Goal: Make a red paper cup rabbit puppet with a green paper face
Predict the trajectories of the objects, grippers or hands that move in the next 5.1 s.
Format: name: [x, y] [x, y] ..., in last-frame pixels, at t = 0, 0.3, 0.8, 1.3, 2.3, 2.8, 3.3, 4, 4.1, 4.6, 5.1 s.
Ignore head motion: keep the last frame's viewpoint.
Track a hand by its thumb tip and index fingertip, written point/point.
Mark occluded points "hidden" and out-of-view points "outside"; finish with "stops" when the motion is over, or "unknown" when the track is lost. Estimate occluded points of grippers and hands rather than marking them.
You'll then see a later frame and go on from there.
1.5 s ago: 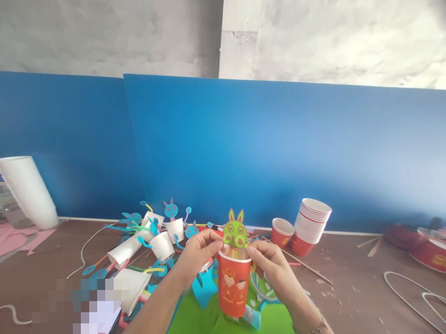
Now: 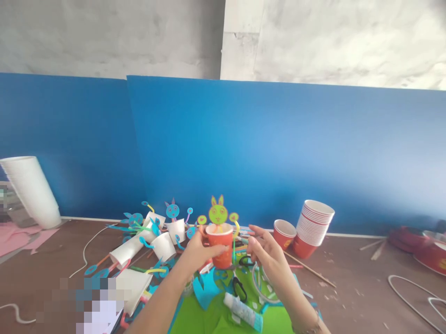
red cup rabbit puppet with green face: [220, 241] [215, 236] [206, 227] [198, 219] stops
red paper cup with gold print: [283, 233] [283, 233] [283, 233] [283, 233] [283, 233] [282, 233] [282, 232] [261, 219] [243, 236] [219, 268] [217, 262]
right hand: [249, 235]/[247, 229] [245, 238]/[244, 233] [243, 245]/[242, 240] [242, 249]/[237, 246] [308, 212]/[301, 204] [277, 235]/[278, 229] [277, 232]/[277, 225] [267, 229]/[267, 231] [251, 247]/[249, 248] [234, 286]/[228, 288] [254, 263]/[249, 252]

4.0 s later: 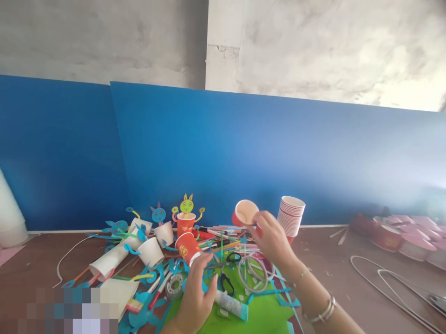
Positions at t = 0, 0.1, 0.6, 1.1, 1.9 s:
red paper cup with gold print: [244, 214] [228, 231] [207, 264] [205, 260] [206, 271]
left hand: [212, 275]/[212, 257] [213, 271]/[202, 247] [208, 269]/[199, 246] [209, 268]/[201, 249] [209, 273]/[207, 256]
right hand: [250, 224]/[251, 226] [236, 242]/[235, 243] [222, 279]/[215, 282] [240, 257]/[235, 247] [234, 270]/[225, 259]

